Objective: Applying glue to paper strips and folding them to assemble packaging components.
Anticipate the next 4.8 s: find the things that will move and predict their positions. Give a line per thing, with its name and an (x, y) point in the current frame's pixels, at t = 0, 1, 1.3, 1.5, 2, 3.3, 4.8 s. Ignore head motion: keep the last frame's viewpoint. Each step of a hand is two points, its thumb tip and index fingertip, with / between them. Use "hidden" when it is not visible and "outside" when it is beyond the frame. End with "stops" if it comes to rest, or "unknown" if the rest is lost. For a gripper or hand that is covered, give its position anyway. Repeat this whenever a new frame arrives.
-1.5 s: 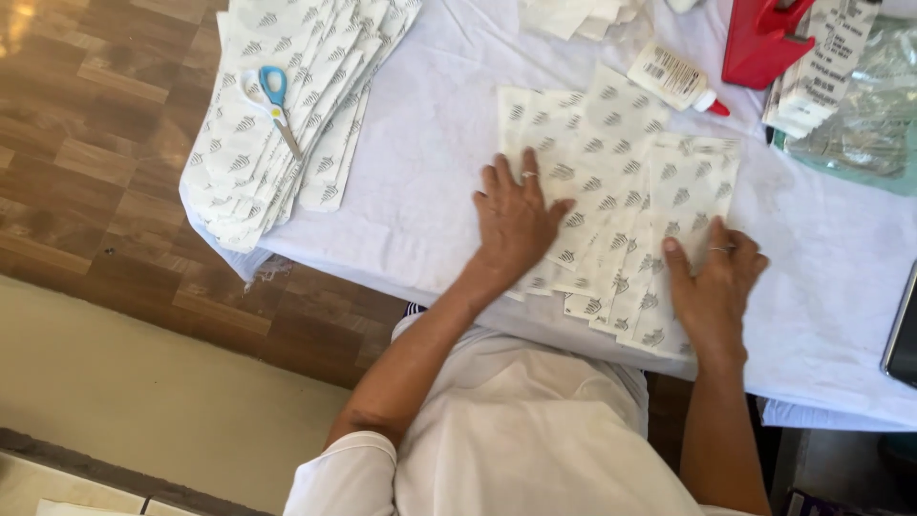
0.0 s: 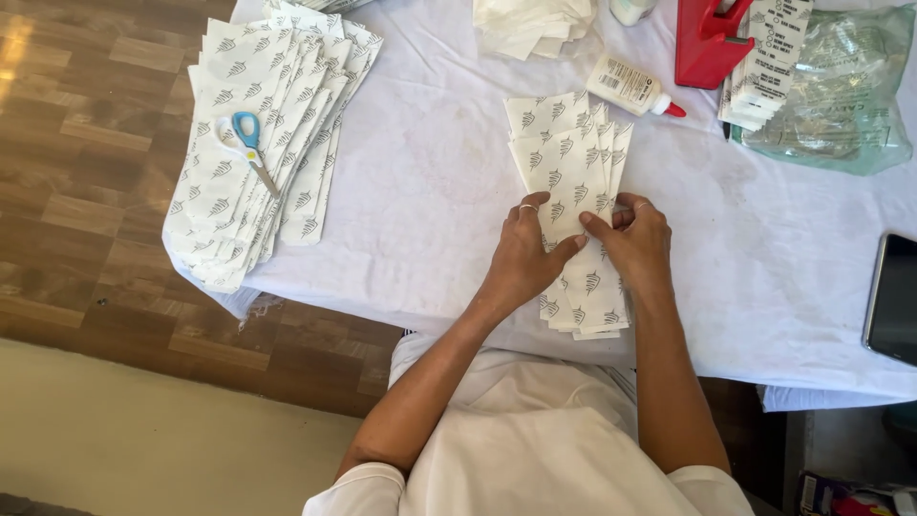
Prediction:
small stack of leaf-print paper sleeves: (576, 208) (556, 227) (584, 231) (588, 231) (608, 231) (603, 229) (592, 231)
left hand: (581, 239)/(543, 197) (523, 242)/(508, 159) (532, 234)/(518, 158) (538, 229)/(518, 157) (553, 228)/(524, 158) (548, 228)/(521, 155) (536, 230)/(532, 176)
right hand: (585, 214)/(621, 202) (615, 236)/(608, 220) (670, 231)/(675, 228) (679, 233)/(678, 216) (774, 245)/(747, 190) (781, 256)/(753, 197) (675, 254)/(682, 224)

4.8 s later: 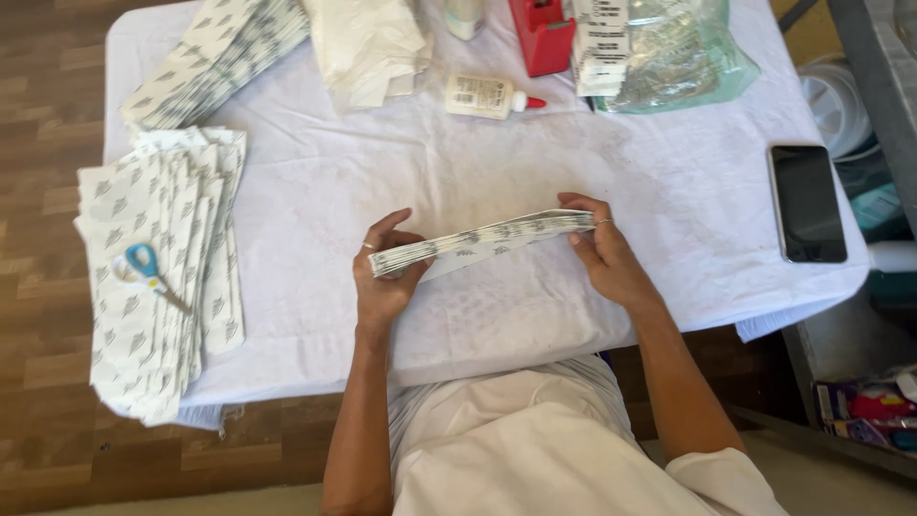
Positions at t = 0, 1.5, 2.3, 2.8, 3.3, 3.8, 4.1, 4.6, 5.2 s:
small stack of leaf-print paper sleeves: (484, 241) (511, 449) (491, 249) (481, 251) (494, 252) hidden hidden hidden hidden
left hand: (433, 257)/(406, 211) (592, 427)/(575, 420) (394, 276)/(381, 243) (440, 275)/(419, 239) (436, 271)/(420, 245) (164, 287)/(155, 280) (105, 341)/(76, 333) (170, 309)/(134, 284) (165, 309)/(118, 298)
right hand: (571, 234)/(567, 205) (645, 375)/(665, 346) (584, 249)/(597, 226) (546, 273)/(566, 215) (584, 255)/(593, 227) unknown

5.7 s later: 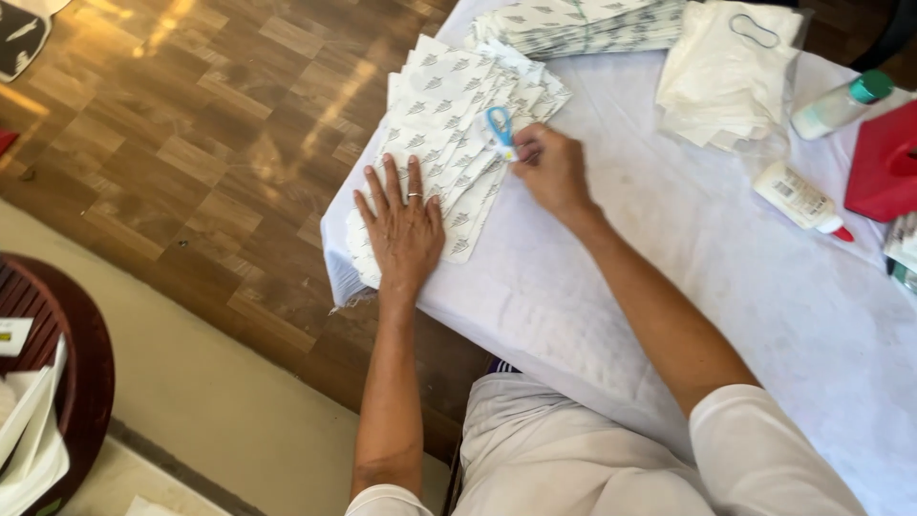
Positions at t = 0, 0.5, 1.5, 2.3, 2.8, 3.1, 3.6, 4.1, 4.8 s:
blue and white scissors: (503, 139) (725, 99) stops
large pile of leaf-print paper sleeves: (447, 143) (459, 156) (481, 185) stops
leaf-print paper sleeve: hidden hidden (813, 318) (794, 320) (787, 323) (808, 333) outside outside outside
leaf-print paper sleeve: hidden hidden (660, 262) (660, 262) (660, 262) (660, 262) (784, 314) (812, 335) (805, 337)
left hand: (435, 196)/(411, 158) (509, 233)/(490, 190) (722, 418)/(735, 400) (723, 418)/(717, 410) (703, 406)/(717, 406) (712, 397)/(729, 394) (753, 414)/(790, 400) (760, 452)/(772, 436) (764, 438)/(762, 431)
right hand: (515, 166)/(516, 144) (751, 91)/(777, 76) (738, 431)/(744, 405) (730, 424)/(735, 426) (730, 419)/(737, 416) (737, 421)/(744, 400) (890, 496)/(891, 463) (765, 449)/(780, 433) (773, 442)/(780, 444)

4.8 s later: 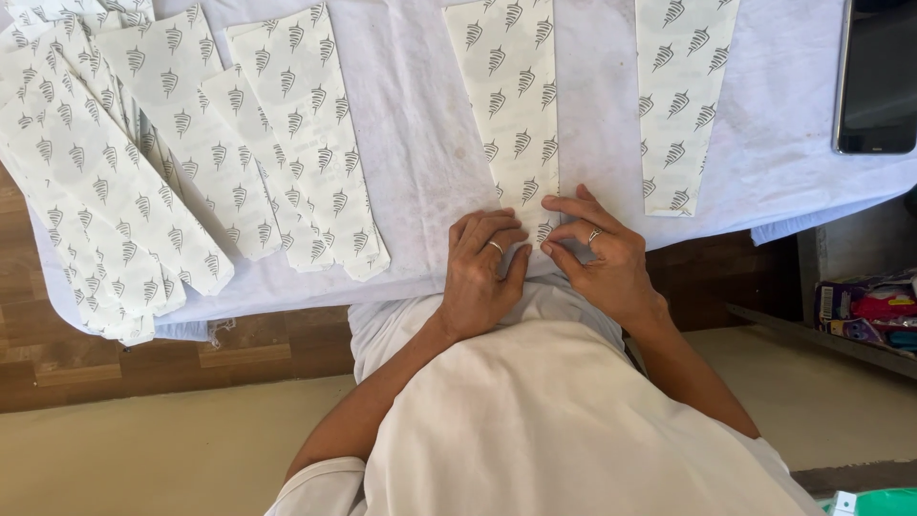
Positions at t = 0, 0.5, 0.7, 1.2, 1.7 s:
leaf-print paper sleeve: (682, 93) (718, 29) (748, 49) (810, 38) (789, 45)
leaf-print paper sleeve: (512, 115) (529, 96) (595, 85) (700, 65) (696, 66)
left hand: (532, 242)/(526, 238) (536, 235)/(552, 188) (590, 225)/(618, 177) (686, 200)/(719, 156) (636, 195)/(648, 155)
right hand: (543, 240)/(549, 237) (641, 203)/(647, 176) (683, 198)/(697, 163) (755, 190)/(772, 153) (763, 195)/(780, 171)

